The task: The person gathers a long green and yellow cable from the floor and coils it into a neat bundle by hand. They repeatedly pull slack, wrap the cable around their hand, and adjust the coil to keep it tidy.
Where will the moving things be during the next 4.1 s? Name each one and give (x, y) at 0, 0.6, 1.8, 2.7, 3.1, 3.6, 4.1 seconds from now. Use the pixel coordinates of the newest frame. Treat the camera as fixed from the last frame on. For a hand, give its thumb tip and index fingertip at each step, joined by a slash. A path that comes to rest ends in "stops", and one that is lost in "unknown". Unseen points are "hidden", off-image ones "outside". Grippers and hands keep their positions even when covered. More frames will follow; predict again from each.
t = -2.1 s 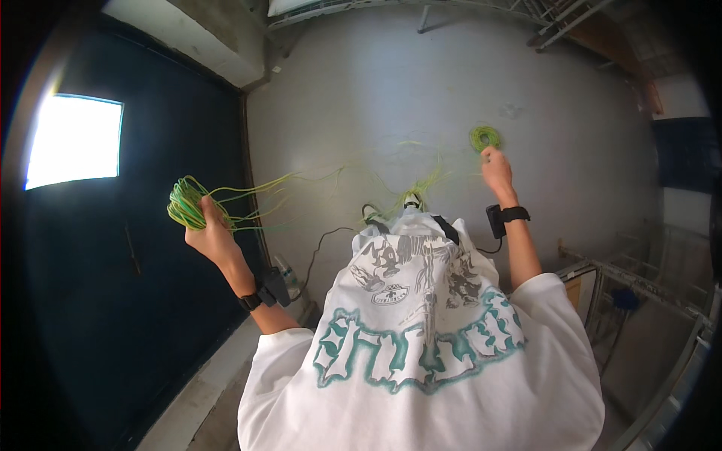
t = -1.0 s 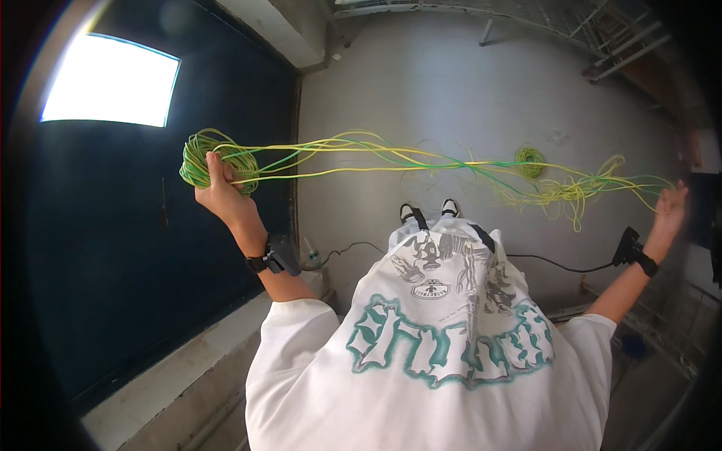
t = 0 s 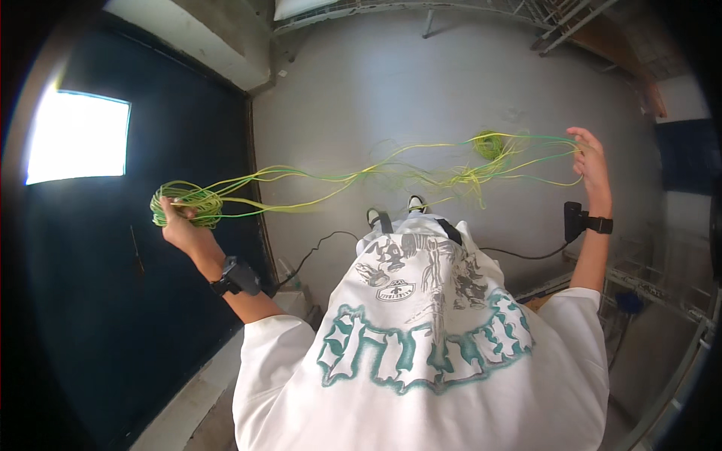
long green and yellow cable: (186, 205) (184, 221) (416, 72) (399, 117) (363, 144) (278, 141) (256, 128)
left hand: (161, 200)/(174, 195) (164, 222)/(179, 221) (450, 105)/(446, 111) (421, 136)/(421, 132) (383, 155)/(377, 153) (297, 150)/(297, 152) (248, 114)/(253, 116)
right hand: (578, 137)/(569, 132) (558, 109)/(552, 113) unknown

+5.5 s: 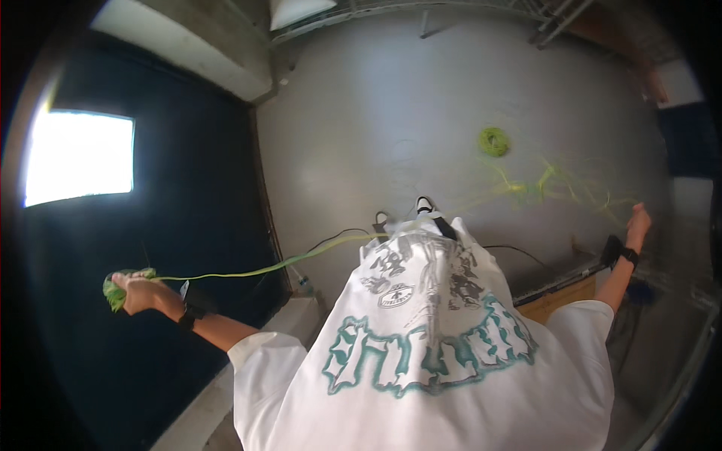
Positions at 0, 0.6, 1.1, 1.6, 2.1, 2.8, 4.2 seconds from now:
long green and yellow cable: (126, 288) (251, 158) (316, 168) (416, 179) (409, 208) (350, 215) (371, 188)
left hand: (116, 268)/(121, 269) (225, 150)/(247, 166) (321, 200)/(331, 236) (446, 246)/(434, 232) (384, 229)/(438, 171) (324, 252)/(345, 254) (417, 220)/(417, 199)
right hand: (640, 205)/(635, 209) (412, 195)/(404, 167) (392, 191)/(363, 184) (392, 173)/(377, 151) (404, 195)/(402, 188) (427, 205)/(424, 203) (384, 191)/(377, 168)

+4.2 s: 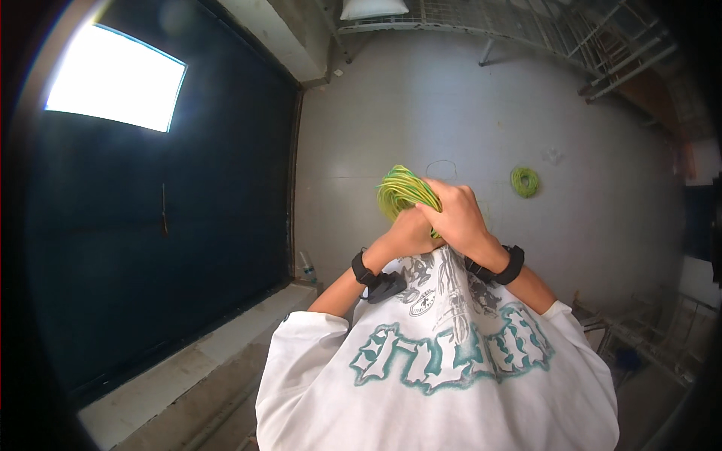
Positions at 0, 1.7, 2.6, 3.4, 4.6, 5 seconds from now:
long green and yellow cable: (408, 198) (415, 197) (399, 183) (398, 188) (402, 201) (424, 203)
left hand: (442, 239)/(447, 219) (439, 226)/(431, 229) (401, 177)/(404, 171) (374, 177)/(385, 204) (392, 247)/(381, 260) (424, 243)/(408, 250)
right hand: (421, 204)/(420, 181) (452, 183)/(452, 171) (443, 208)/(443, 221) (436, 227)/(442, 228) (465, 186)/(460, 179) (463, 175)/(465, 166)

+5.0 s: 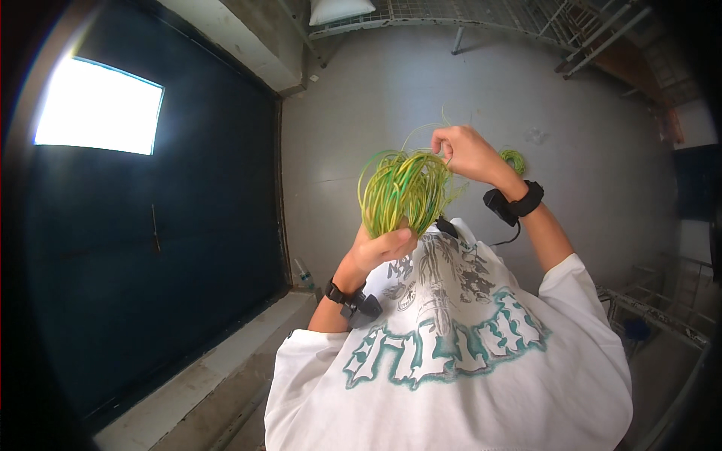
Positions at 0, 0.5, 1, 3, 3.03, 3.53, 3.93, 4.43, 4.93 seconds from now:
long green and yellow cable: (404, 193) (418, 188) (374, 161) (368, 175) (368, 174) (369, 200) (279, 214) (227, 219) (191, 237)
left hand: (406, 232)/(392, 242) (428, 230)/(421, 227) (417, 179)/(413, 170) (348, 153)/(357, 168) (347, 153)/(354, 170) (333, 216)/(340, 235) (232, 253)/(249, 265) (186, 245)/(199, 255) (164, 244)/(175, 258)
right hand: (442, 161)/(443, 152) (462, 144)/(458, 135) (406, 191)/(416, 158) (401, 205)/(404, 176) (401, 207)/(404, 174) (427, 166)/(419, 155) (434, 163)/(435, 145) (451, 195)/(460, 191) (582, 130)/(578, 126)

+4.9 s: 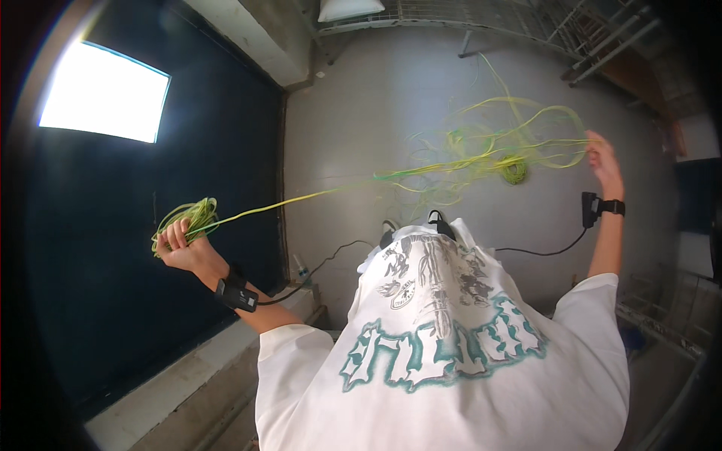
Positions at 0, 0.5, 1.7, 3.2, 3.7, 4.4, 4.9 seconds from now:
long green and yellow cable: (186, 224) (207, 205) (294, 136) (191, 196) (181, 220) (176, 208) (197, 198)
left hand: (160, 232)/(170, 246) (179, 203)/(187, 222) (255, 125)/(271, 158) (153, 210)/(168, 232) (149, 222)/(156, 238) (137, 219)/(149, 240) (136, 205)/(149, 233)
right hand: (587, 135)/(583, 132) (588, 151)/(587, 146) (392, 192)/(389, 189) (513, 152)/(507, 141) (546, 135)/(531, 119) (455, 219)/(459, 206) (415, 220)/(397, 211)

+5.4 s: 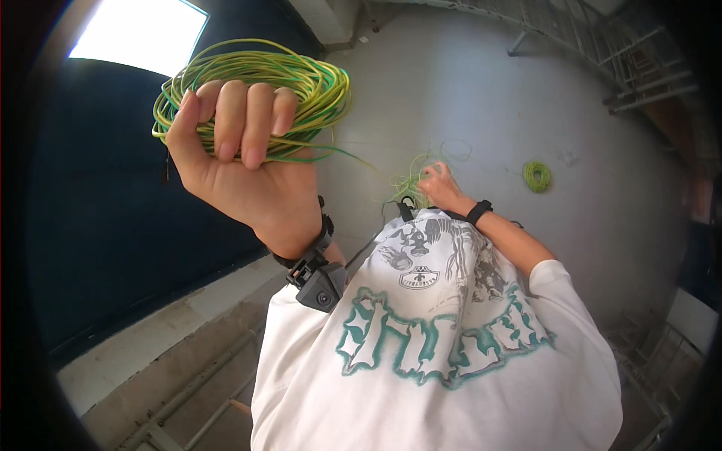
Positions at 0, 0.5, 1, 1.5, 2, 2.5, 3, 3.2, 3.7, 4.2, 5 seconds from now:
long green and yellow cable: (252, 104) (217, 126) (265, 90) (279, 85) (301, 63) (330, 76) (429, 160) (427, 166) (423, 149) (404, 120) (400, 136)
left hand: (181, 103)/(192, 122) (153, 139)/(174, 169) (227, 73)/(247, 104) (254, 55)/(271, 83) (291, 44)/(302, 69) (286, 68)/(298, 94) (443, 200)/(432, 199) (439, 206)/(431, 203) (438, 192)/(435, 186) (423, 112)/(418, 124) (370, 132)/(368, 156)
right hand: (427, 188)/(426, 188) (523, 107)/(521, 106) (614, 119)/(609, 115) (595, 134)/(590, 133) (622, 102)/(619, 106) (475, 187)/(486, 198) (477, 95)/(498, 115) (486, 86)/(502, 108) (476, 106)/(489, 130) (440, 146)/(448, 172) (452, 188)/(469, 207)

